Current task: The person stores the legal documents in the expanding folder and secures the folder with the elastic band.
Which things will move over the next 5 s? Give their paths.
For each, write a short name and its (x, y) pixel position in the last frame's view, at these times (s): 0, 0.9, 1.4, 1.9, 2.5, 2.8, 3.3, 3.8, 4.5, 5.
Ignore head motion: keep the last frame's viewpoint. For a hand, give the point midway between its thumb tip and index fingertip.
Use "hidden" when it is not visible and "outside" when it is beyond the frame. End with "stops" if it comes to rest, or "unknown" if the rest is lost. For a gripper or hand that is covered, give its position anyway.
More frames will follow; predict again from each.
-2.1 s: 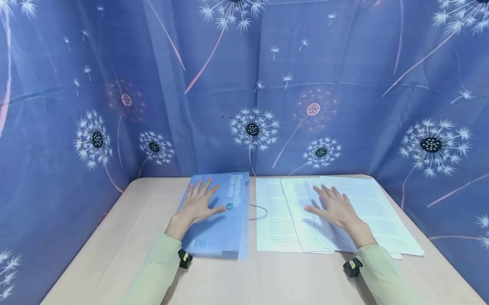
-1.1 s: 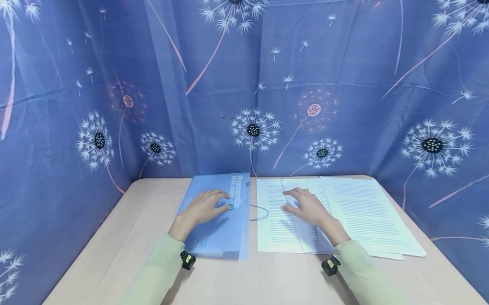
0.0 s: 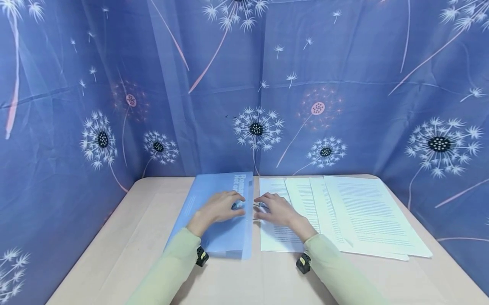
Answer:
blue plastic expanding folder: (215, 215) (216, 215) (215, 215) (214, 214) (216, 212) (217, 210) (215, 209) stops
left hand: (248, 206) (254, 213) (253, 212) (243, 196) (225, 182) (217, 177) (206, 172) (197, 170) (191, 169) (197, 170)

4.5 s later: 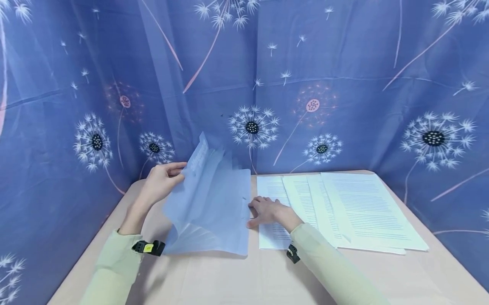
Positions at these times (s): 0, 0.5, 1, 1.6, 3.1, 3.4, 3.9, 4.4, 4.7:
right hand: (250, 214) (249, 213) (259, 204) (289, 196) (357, 198) (369, 202) (384, 204) (391, 207) (392, 208)

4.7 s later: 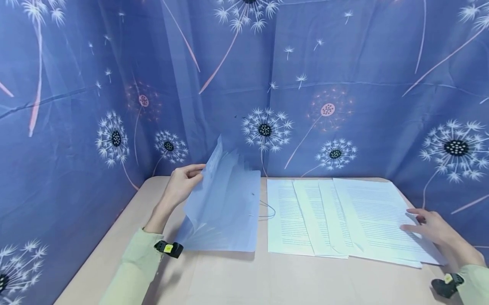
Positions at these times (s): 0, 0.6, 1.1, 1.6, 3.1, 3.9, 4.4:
stack of printed white documents: (383, 219) (384, 220) (388, 212) (390, 205) (359, 179) (326, 195) (320, 204)
right hand: (409, 218) (415, 215) (420, 204) (425, 199) (395, 174) (354, 186) (345, 195)

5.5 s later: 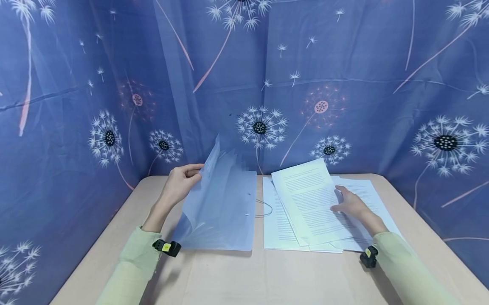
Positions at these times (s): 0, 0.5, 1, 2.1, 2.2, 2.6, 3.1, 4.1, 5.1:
stack of printed white documents: (312, 202) (312, 203) (318, 203) (313, 182) (309, 178) (293, 167) (267, 156) (237, 184) (226, 186)
right hand: (337, 197) (340, 198) (336, 195) (336, 168) (332, 166) (318, 153) (293, 146) (255, 166) (237, 172)

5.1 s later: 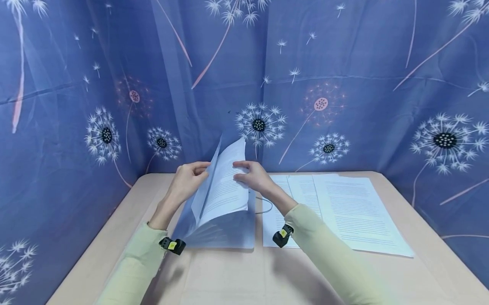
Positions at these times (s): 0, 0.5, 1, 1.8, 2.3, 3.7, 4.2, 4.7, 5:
stack of printed white documents: (225, 184) (220, 186) (217, 187) stops
right hand: (236, 170) (233, 166) (228, 171) (245, 170) (274, 171) (348, 189) (364, 198) (382, 205) (386, 206)

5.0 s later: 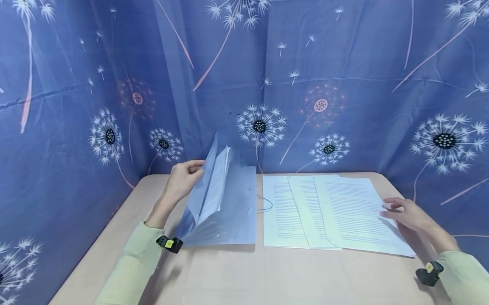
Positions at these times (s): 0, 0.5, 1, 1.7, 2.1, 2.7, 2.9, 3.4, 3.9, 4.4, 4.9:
stack of printed white documents: (358, 213) (357, 213) (357, 211) (364, 210) (364, 200) (358, 185) (352, 181) (342, 173) (329, 167) (309, 167) (290, 166)
right hand: (386, 206) (385, 209) (382, 211) (392, 205) (392, 198) (392, 177) (387, 171) (376, 164) (360, 159) (339, 156) (318, 156)

